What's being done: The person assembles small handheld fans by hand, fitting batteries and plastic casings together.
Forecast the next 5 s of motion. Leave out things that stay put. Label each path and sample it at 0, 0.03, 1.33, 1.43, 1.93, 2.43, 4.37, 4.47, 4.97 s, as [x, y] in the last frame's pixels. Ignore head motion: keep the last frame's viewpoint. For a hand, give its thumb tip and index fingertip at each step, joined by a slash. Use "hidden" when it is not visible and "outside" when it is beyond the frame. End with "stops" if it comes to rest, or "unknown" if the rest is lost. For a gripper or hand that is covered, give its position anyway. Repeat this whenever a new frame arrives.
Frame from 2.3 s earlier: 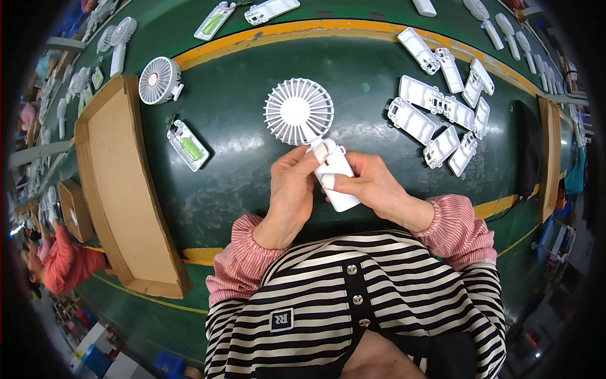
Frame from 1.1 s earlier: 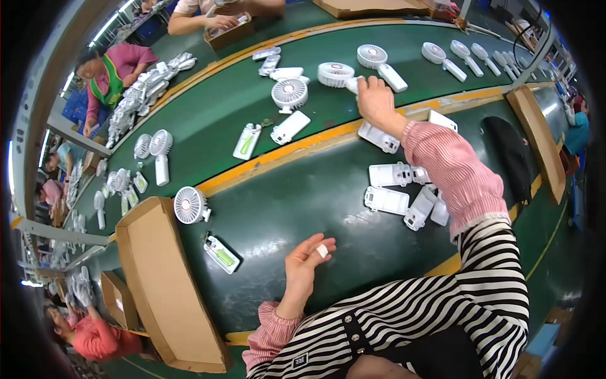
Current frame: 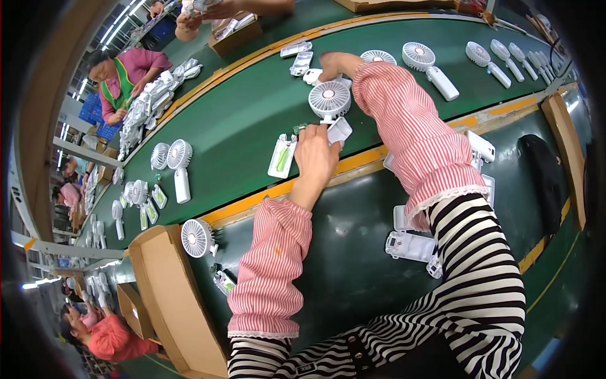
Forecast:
white plastic handle cover: [338, 131] [337, 132] [346, 214] [350, 219] [344, 225] [367, 234] [375, 222] [370, 230] [370, 230]
white plastic handle cover: [313, 76] [314, 77] [410, 247] stops
white plastic handle cover: hidden hidden [363, 263] [363, 263] [363, 263] [363, 263] [379, 252] [381, 264] [372, 268]
white plastic handle cover: [301, 63] [301, 63] [301, 63] [301, 63] [333, 62] [355, 64] hidden hidden hidden
white plastic handle cover: [295, 48] [295, 48] [295, 48] [295, 48] [332, 47] [370, 50] hidden hidden hidden
white fan with wired battery casing: [326, 112] [326, 112] [326, 112] [326, 112] [326, 112] [326, 112] [413, 89] [417, 101] [331, 284]
left hand: [335, 147]/[325, 130] [333, 148]/[324, 132] [344, 220]/[337, 200] [343, 226]/[338, 208] [343, 242]/[334, 221] [355, 237]/[357, 223] [388, 257]/[363, 219] [384, 250]/[348, 213] [312, 280]/[310, 266]
right hand: [321, 85]/[324, 73] [322, 88]/[326, 75] [360, 78]/[351, 54] [348, 63]/[342, 40] [334, 64]/[336, 52] [361, 64]/[367, 59] [428, 79]/[432, 77] [437, 86]/[435, 70] [368, 311]/[364, 270]

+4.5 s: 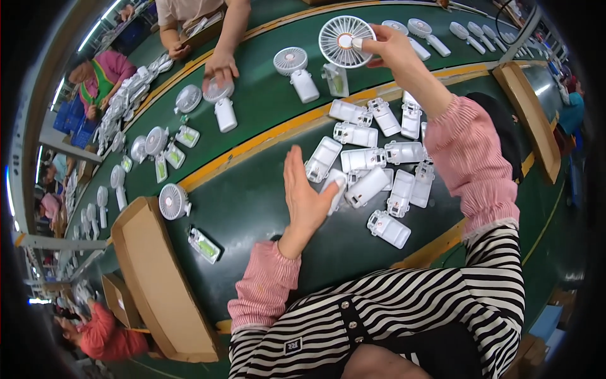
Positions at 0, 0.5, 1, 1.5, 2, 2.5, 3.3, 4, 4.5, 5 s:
white fan with wired battery casing: [342, 56] [290, 204] [311, 236] [311, 236] [320, 247] [303, 229] [290, 234] [289, 233] [297, 230] [295, 224]
left hand: [336, 183]/[299, 149] [276, 216]/[273, 204] [257, 232]/[237, 211] [269, 254]/[249, 229] [264, 241]/[281, 240] [309, 264]/[308, 240] [295, 240]/[303, 241] [288, 236]/[300, 235] [301, 253]/[312, 236] [277, 232]/[298, 221]
right hand: [358, 44]/[361, 37] [323, 217]/[311, 175] [375, 223]/[362, 213] [337, 261]/[328, 219] [357, 246]/[333, 211] [294, 198]/[288, 192] [289, 211]/[274, 193] [321, 247]/[311, 242] stops

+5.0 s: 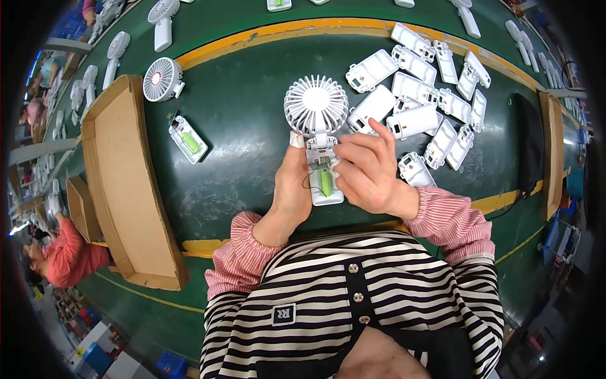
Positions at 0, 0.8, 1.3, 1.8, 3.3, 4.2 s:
left hand: [294, 137]/[323, 132] [303, 134]/[322, 132] [300, 134]/[319, 130] [301, 132]/[319, 135] [318, 155]/[327, 149] [301, 144]/[322, 145]
right hand: [344, 171]/[344, 164] [345, 143]/[340, 137] [341, 140]/[337, 136] [341, 142]/[332, 136] [343, 163]/[341, 155] [347, 155]/[347, 150]

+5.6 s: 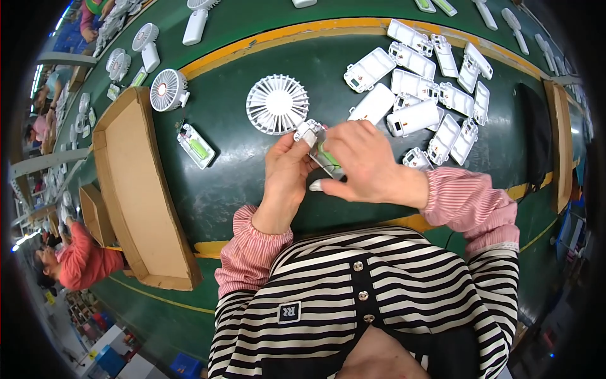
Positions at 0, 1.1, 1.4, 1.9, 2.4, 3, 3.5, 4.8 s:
white fan with wired battery casing: [297, 125] [284, 123] [288, 114] [295, 111] [310, 102] [325, 119] [320, 158] [326, 161]
pair of white fans with open battery casings: hidden outside outside outside [114, 48] [134, 192] stops
pair of white fans with open battery casings: [119, 69] [119, 69] [119, 69] [119, 69] [119, 69] [119, 69] [153, 40] [106, 175]
left hand: [312, 138]/[318, 129] [294, 133]/[297, 126] [297, 128]/[301, 121] [303, 123]/[309, 117] [319, 115]/[326, 109] [335, 131]/[341, 124] [317, 129]/[324, 116] [323, 131]/[325, 93]
right hand: [332, 177]/[330, 148] [427, 1]/outside [436, 2]/outside outside [88, 15]/[88, 30] [134, 89]/[136, 72] [158, 53]/[150, 42] [110, 169]/[104, 167]

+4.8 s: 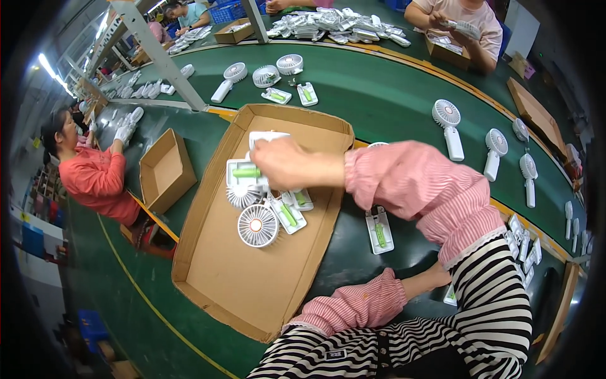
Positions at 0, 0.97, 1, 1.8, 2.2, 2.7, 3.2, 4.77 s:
white fan with wired battery casing: [452, 294] [455, 250] [457, 253] [463, 268] [464, 267] [467, 274] [468, 274] [461, 269]
pair of white fans with open battery casings: [253, 169] [294, 172] stops
left hand: [466, 276]/[471, 251] [457, 261]/[459, 261] [458, 262]/[460, 262] [461, 282]/[463, 274] [461, 281]/[463, 274] [463, 281]/[464, 277] [464, 286]/[465, 282] [458, 279]/[459, 273]
right hand: [273, 171]/[265, 162] [496, 232]/[494, 214] [501, 248]/[499, 231] [472, 288]/[474, 279] [473, 290]/[474, 280] [473, 294]/[477, 286] [474, 293]/[476, 290] [471, 301]/[480, 284]

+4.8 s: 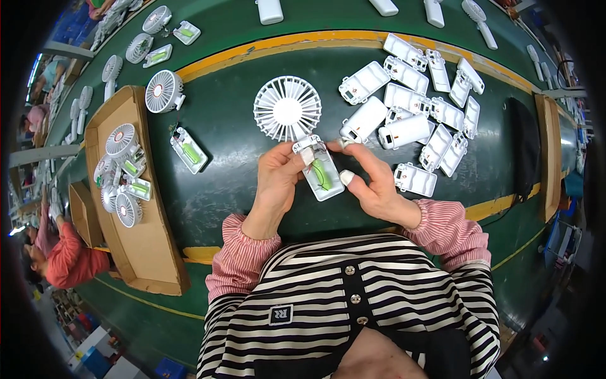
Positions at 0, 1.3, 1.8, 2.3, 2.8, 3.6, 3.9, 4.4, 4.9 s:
white plastic handle cover: [365, 82] [365, 82] [361, 79] [360, 174] [354, 181] [354, 181] [354, 181] [365, 175] [323, 179]
white fan with wired battery casing: [300, 137] [310, 153] [301, 147] [299, 148] [300, 148] [306, 152] [309, 155] [310, 153] [304, 148]
left hand: [306, 151]/[313, 141] [313, 166]/[319, 160] [306, 156]/[315, 153] [303, 156]/[313, 150] [306, 159]/[315, 151] [309, 165]/[318, 158] [312, 168]/[320, 161] [314, 161]/[325, 156] [294, 151]/[317, 149]
right hand: [349, 175]/[344, 147] [344, 202]/[326, 192] [375, 82]/[350, 71] [366, 198]/[357, 161] [353, 170]/[343, 141] [344, 187]/[328, 175] [341, 196]/[324, 185] [374, 198]/[376, 165] [336, 197]/[337, 165]

